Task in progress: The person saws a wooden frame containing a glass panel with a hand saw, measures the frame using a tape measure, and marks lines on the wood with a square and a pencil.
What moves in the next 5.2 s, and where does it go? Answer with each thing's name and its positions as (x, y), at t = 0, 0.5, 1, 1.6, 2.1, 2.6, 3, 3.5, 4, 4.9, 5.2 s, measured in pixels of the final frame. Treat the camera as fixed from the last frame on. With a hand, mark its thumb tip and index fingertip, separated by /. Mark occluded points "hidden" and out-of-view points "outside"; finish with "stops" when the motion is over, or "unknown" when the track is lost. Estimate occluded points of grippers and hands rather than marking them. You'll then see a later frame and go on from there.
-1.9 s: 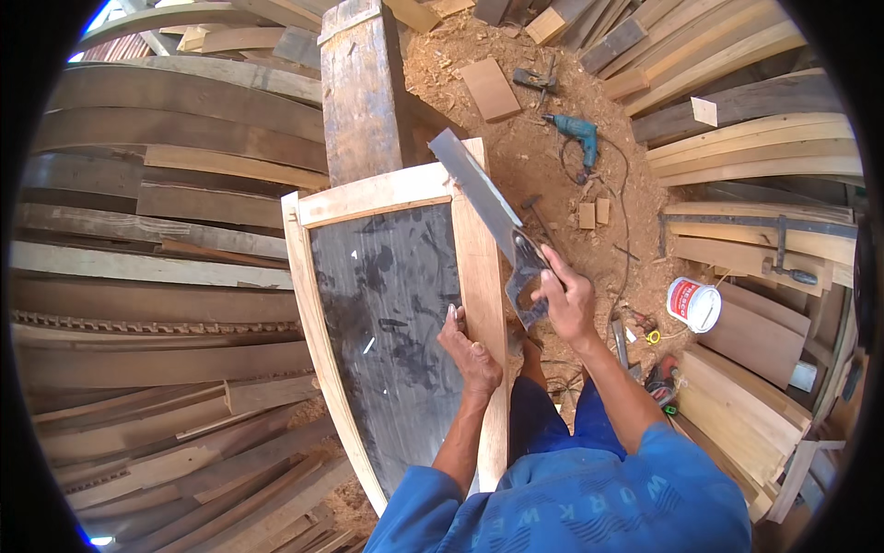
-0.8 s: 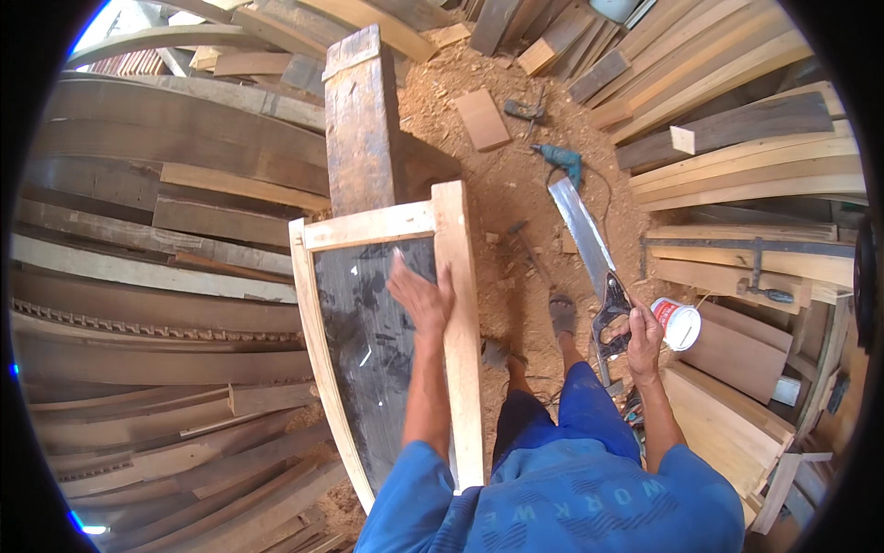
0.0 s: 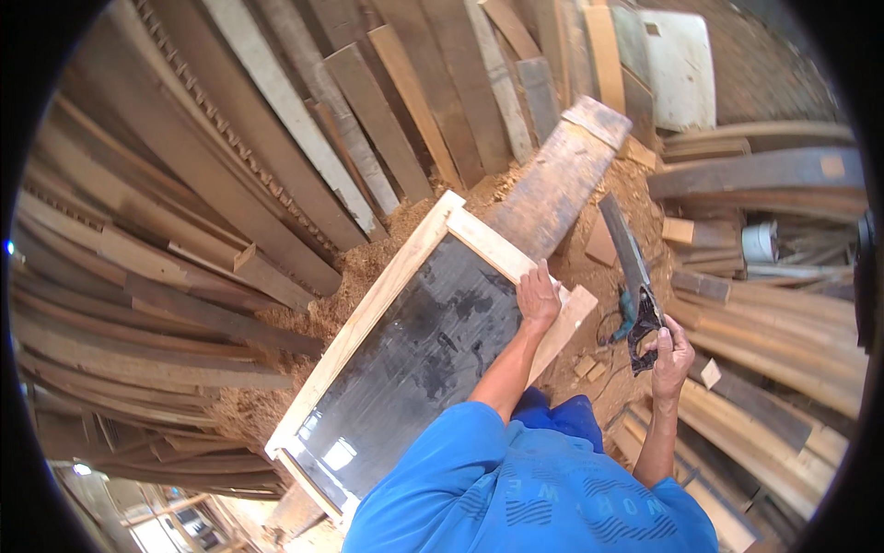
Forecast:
hand saw with black handle: (635, 276) (545, 191) (475, 173) (472, 193) (460, 214) (479, 197) (474, 209) (474, 115) (424, 195) (334, 476) (315, 477)
left hand: (560, 283)/(541, 258) (548, 275)/(514, 257) (516, 261)/(484, 259) (512, 253)/(490, 256) (516, 255)/(492, 255) (519, 254)/(495, 254) (516, 252)/(493, 256) (512, 248)/(491, 253) (523, 256)/(495, 254) (480, 517)/(465, 529) (396, 531)/(390, 534)
right hand: (663, 329)/(662, 315) (604, 210)/(594, 198) (511, 141)/(507, 145) (488, 150)/(486, 157) (481, 173)/(478, 179) (496, 150)/(495, 156) (497, 165)/(493, 170) (511, 103)/(504, 109) (477, 179)/(464, 184) (351, 457)/(348, 456) (331, 461)/(329, 459)

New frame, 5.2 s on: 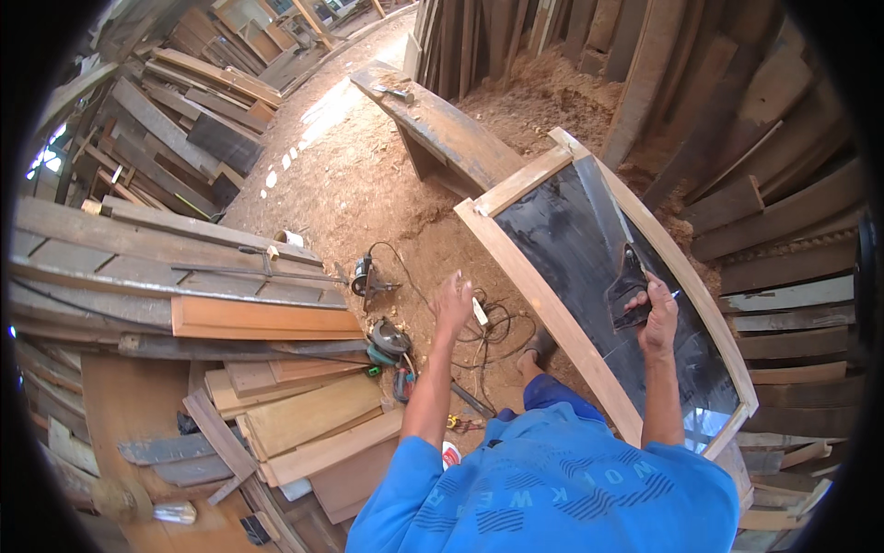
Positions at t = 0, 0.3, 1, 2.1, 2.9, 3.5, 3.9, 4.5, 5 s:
hand saw with black handle: (615, 238) (593, 199) (597, 166) (466, 289) (451, 230) (447, 212) (461, 216) (454, 212) (465, 218)
left hand: (470, 286)/(458, 271) (465, 202)/(448, 199) (487, 234)/(478, 228) (488, 209)/(495, 208) (482, 194)/(501, 202) (525, 186)/(542, 188) stops
right hand: (652, 282)/(643, 272) (624, 236)/(617, 231) (603, 201)/(602, 197) (420, 300)/(435, 301) (408, 223)/(419, 233) (409, 198)/(417, 209) (424, 205)/(432, 217) (417, 198)/(426, 210) (425, 201)/(432, 212)

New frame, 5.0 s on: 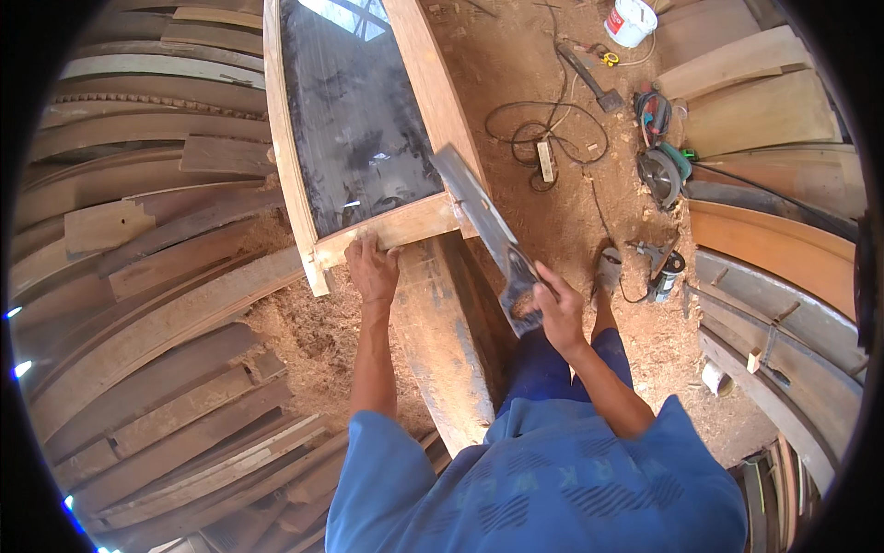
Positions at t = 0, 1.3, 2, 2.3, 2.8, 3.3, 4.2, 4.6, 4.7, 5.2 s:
hand saw with black handle: (493, 235) (583, 223) (514, 240) (492, 241) (526, 217) (451, 262) (390, 51) (325, 101) (315, 109) (271, 159)
wooden frame with glass panel: (354, 91) (354, 91) (354, 91) (349, 89) (370, 89) (365, 75) stops
left hand: (394, 252)/(374, 234) (451, 195)/(432, 192) (413, 262)/(400, 243) (304, 258)/(283, 263) (337, 254)/(324, 258) (385, 238)/(387, 231) (499, 201)/(514, 200) (516, 191)/(528, 196) (514, 186)/(524, 190) (429, 238)/(439, 260)
right hand: (539, 291)/(537, 271) (628, 287)/(617, 265) (566, 294)/(560, 274) (543, 293)/(540, 274) (591, 279)/(579, 259) (539, 294)/(527, 276) (496, 2)/(473, 20) (391, 31)/(381, 50) (369, 37)/(359, 50) (271, 99)/(271, 108)

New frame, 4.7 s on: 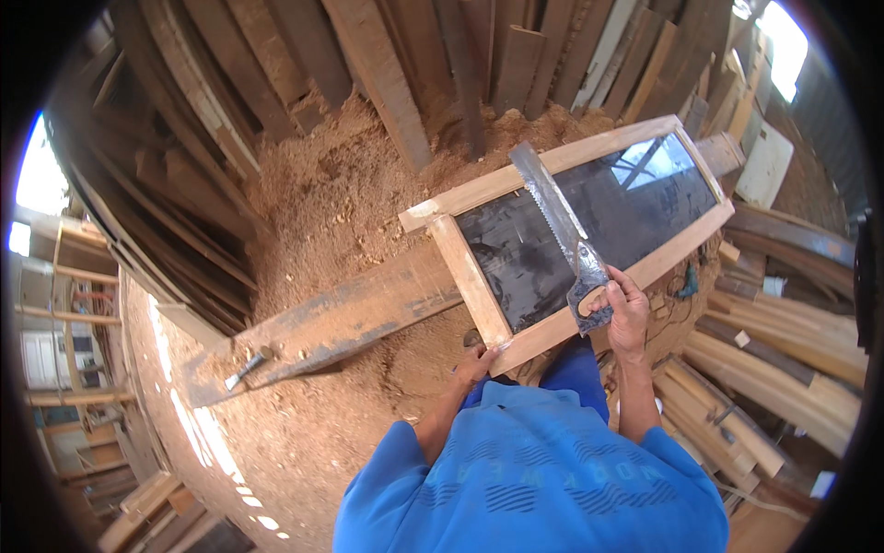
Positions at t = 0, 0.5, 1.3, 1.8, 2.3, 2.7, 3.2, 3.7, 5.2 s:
hand saw with black handle: (565, 232) (524, 169) (480, 214) (461, 214) (474, 220) (465, 219) (468, 225) (458, 221) (516, 160)
left hand: (496, 348)/(491, 351) (451, 289)/(431, 295) (440, 281)/(431, 291) (441, 280)/(431, 289) (441, 280)/(431, 289) (443, 280)/(432, 289) (442, 282)/(430, 292) (442, 280)/(431, 292) (444, 278)/(414, 294)
right hand: (611, 282)/(603, 268) (575, 177)/(566, 169) (520, 196)/(511, 201) (505, 207)/(498, 209) (515, 209)/(507, 209) (508, 212)/(502, 209) (512, 218)/(505, 214) (510, 215)/(501, 209) (544, 180)/(541, 196)

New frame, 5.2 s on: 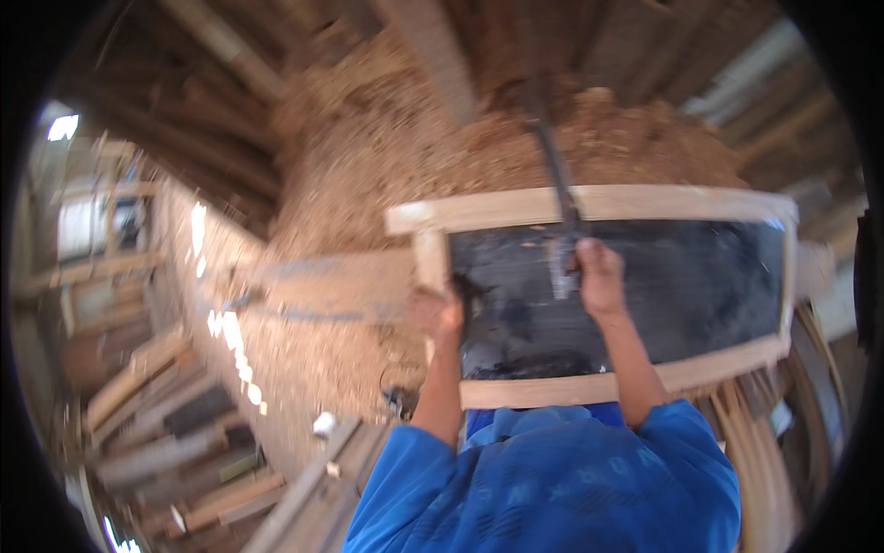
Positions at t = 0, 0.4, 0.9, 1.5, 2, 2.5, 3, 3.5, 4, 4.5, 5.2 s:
hand saw with black handle: (562, 194) (655, 259) (664, 418) (627, 417) (647, 427) (640, 441) (678, 428) (681, 420) (686, 397) stops
yellow tape measure: hidden hidden hidden (579, 420) (579, 420) (579, 420) (579, 420) (579, 420) (579, 420) (579, 420) (560, 417)
left hand: (443, 279)/(407, 285) (472, 261)/(441, 236) (460, 232)/(440, 205) (593, 271)/(589, 239) (599, 233)/(572, 196) (597, 230)/(567, 212) (586, 218)/(553, 205) (638, 142)/(621, 115) (679, 136)/(652, 114) (676, 123)/(653, 101) (692, 118)/(675, 90)
right hand: (584, 241)/(573, 257) (638, 343)/(618, 339) (642, 443)/(635, 435) (626, 432)/(618, 431) (648, 445)/(642, 445) (646, 450)/(639, 450) (679, 447)/(677, 444) (683, 435)/(683, 434) (632, 413)/(630, 412) (578, 421)/(575, 425) (559, 412)/(555, 414)

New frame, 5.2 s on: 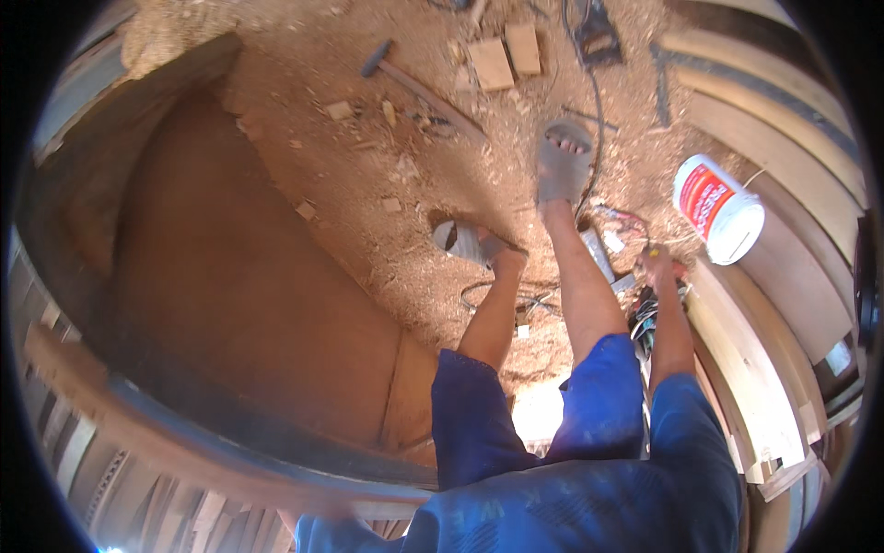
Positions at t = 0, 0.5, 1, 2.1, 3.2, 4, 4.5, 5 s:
yellow tape measure: (651, 254) (691, 328) outside (206, 531) (203, 439) (242, 482) (340, 493) (293, 459)
left hand: (230, 439)/(230, 438) (290, 427)/(283, 426) (301, 427)/(298, 418) (279, 466)/(275, 452) (349, 423)/(359, 404) (329, 434)/(338, 414) (394, 478)/(390, 476) (424, 454)/(436, 453)
right hand: (641, 254)/(650, 244) (673, 323)/(685, 292) outside/(336, 475) (222, 539)/(216, 493) (240, 441)/(203, 358) (251, 479)/(247, 453) (347, 496)/(343, 479) (295, 461)/(297, 442)

